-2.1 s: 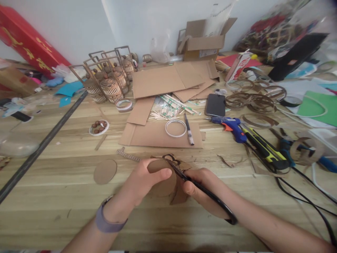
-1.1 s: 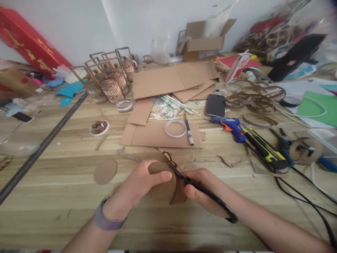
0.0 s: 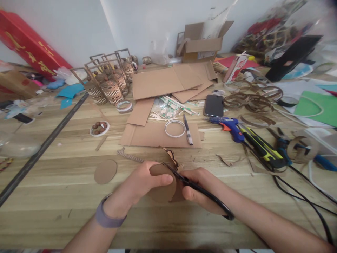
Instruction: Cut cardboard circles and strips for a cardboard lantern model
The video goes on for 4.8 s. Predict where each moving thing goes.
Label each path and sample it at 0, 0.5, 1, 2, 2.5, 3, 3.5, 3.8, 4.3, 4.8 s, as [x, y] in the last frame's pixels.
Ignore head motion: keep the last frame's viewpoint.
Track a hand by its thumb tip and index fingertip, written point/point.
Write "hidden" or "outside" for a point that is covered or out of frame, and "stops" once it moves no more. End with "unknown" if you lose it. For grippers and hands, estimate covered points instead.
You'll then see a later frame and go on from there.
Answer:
black-handled scissors: [195, 186] [195, 188] [197, 175] [201, 177] [196, 182] [191, 183] [192, 185] stops
cardboard circle: [162, 183] [162, 185] [168, 168] [174, 186] [163, 173] stops
left hand: [176, 180]/[174, 175] [177, 183]/[174, 179] [169, 160]/[165, 158] [187, 191]/[181, 177] [174, 172]/[170, 165] [172, 172]/[164, 167] [174, 172]/[167, 169] [174, 173]/[168, 170] [172, 173]/[166, 172] [173, 174]/[164, 172]
right hand: [180, 193]/[190, 196] [179, 193]/[190, 196] [174, 173]/[187, 180] [179, 175]/[185, 178] [175, 188]/[185, 177] [172, 199]/[183, 178] [171, 200]/[186, 181] [171, 200]/[187, 183] [171, 200]/[188, 183] [171, 196]/[188, 182]

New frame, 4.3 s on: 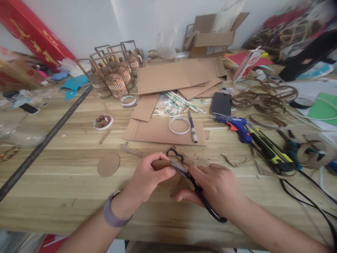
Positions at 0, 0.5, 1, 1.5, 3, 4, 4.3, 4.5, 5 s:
black-handled scissors: [196, 185] [195, 185] [197, 178] [193, 178] [196, 182] stops
left hand: [176, 170]/[169, 168] [177, 171]/[168, 168] [172, 156]/[161, 156] [178, 164]/[171, 158] [177, 165]/[166, 163] [175, 165]/[168, 162] [176, 166]/[171, 161] [177, 166]/[172, 160] [177, 168]/[173, 162]
right hand: [175, 197]/[192, 181] [174, 193]/[191, 180] [175, 192]/[189, 174] [173, 187]/[188, 173] [175, 194]/[184, 171] [176, 196]/[189, 175] [175, 191]/[191, 177] [176, 193]/[191, 177] [177, 195]/[187, 174]

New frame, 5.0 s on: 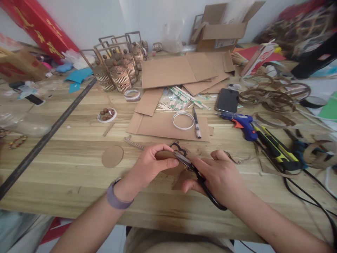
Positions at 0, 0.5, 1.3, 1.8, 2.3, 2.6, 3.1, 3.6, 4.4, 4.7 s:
black-handled scissors: [201, 177] [201, 171] [207, 167] [209, 164] [244, 153] [245, 155] [261, 154] [205, 122] [203, 127] [203, 127]
cardboard circle: [171, 162] [170, 157] [181, 160] [117, 147] [111, 154] stops
bunch of cardboard offcuts: [181, 179] [181, 179] [181, 179] [181, 179] [181, 179] [181, 179] [181, 179] [173, 164] [219, 181] [222, 182]
metal caliper: [136, 144] [136, 144] [136, 144] [136, 144] [156, 156] [151, 158] [120, 137] stops
small curved cardboard scrap: [235, 159] [235, 159] [235, 159] [235, 159] [235, 159] [235, 159] [235, 159] [235, 159] [272, 181] [291, 171]
left hand: [181, 162]/[176, 156] [173, 148]/[169, 147] [190, 176]/[185, 145] [123, 153]/[117, 147] [147, 153]/[149, 153] [138, 152]/[139, 157] [109, 137]/[106, 134] [183, 196]/[185, 158] [220, 207]/[233, 183] [229, 212]/[234, 185]
right hand: [180, 187]/[190, 168] [184, 170]/[190, 168] [189, 165]/[198, 170] [189, 157]/[195, 153] [224, 149]/[230, 135] [227, 156]/[231, 135] [239, 152]/[239, 131] [198, 130]/[194, 112] [271, 178]/[263, 168] [300, 168]/[291, 169]

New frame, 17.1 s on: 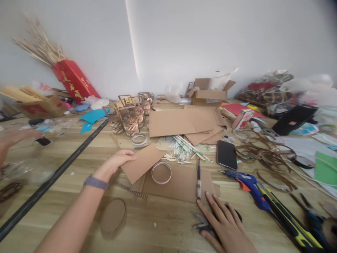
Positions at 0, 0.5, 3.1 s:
small rectangular cardboard piece: [141, 162] [157, 124] [168, 132]
long cardboard sheet: [177, 182] [177, 182] [191, 209]
left hand: [141, 157]/[136, 157] [144, 131]/[143, 127] [162, 218]/[176, 202]

